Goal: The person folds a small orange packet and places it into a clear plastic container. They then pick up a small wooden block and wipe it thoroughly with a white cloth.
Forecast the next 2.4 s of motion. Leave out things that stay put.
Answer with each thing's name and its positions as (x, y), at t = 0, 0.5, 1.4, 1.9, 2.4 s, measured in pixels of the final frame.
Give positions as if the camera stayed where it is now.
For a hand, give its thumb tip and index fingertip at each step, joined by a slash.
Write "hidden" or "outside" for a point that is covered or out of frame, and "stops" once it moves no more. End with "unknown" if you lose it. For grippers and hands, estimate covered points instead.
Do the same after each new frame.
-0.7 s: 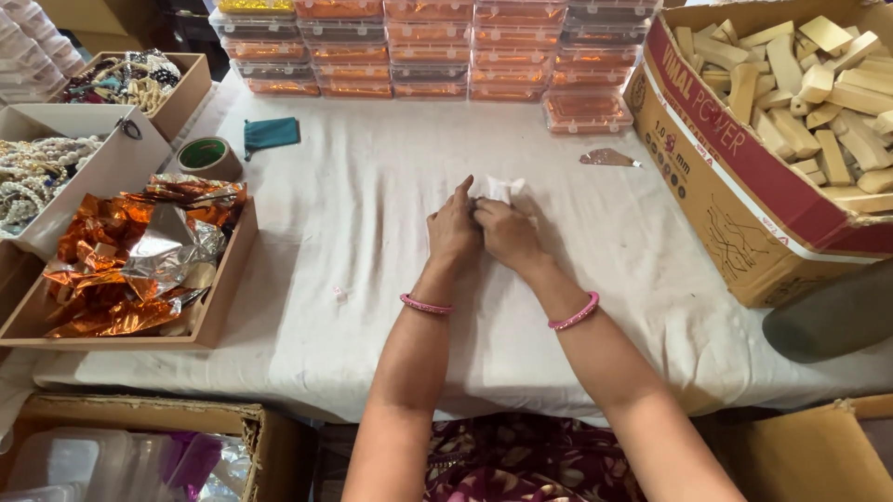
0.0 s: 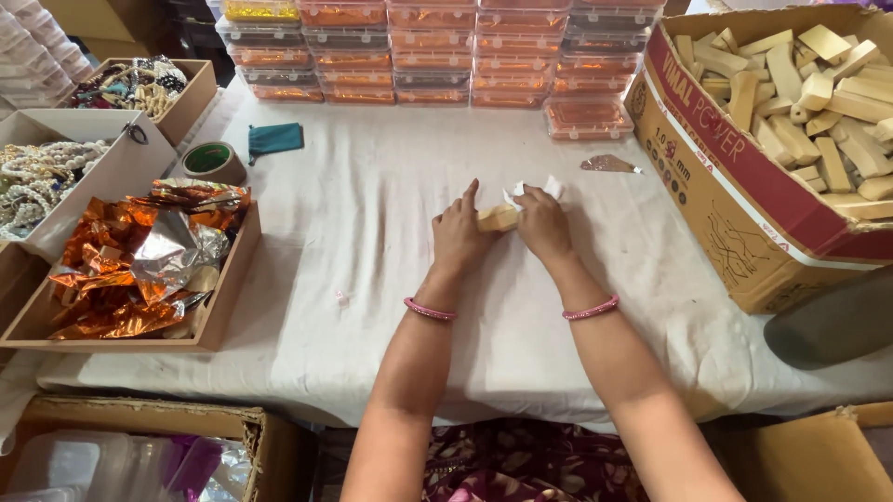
small wooden block: (498, 219) (496, 201) (474, 180) (532, 200) hidden
white wiping cloth: (537, 192) (523, 203) (476, 196) (528, 180) (538, 173)
left hand: (505, 231)/(474, 178) (498, 215)/(488, 184) (470, 197)/(489, 183) (528, 212)/(523, 183) (514, 209)/(518, 187)
right hand: (522, 209)/(512, 199) (529, 211)/(527, 200) (464, 225)/(462, 195) (559, 183)/(532, 180) (509, 196)/(516, 169)

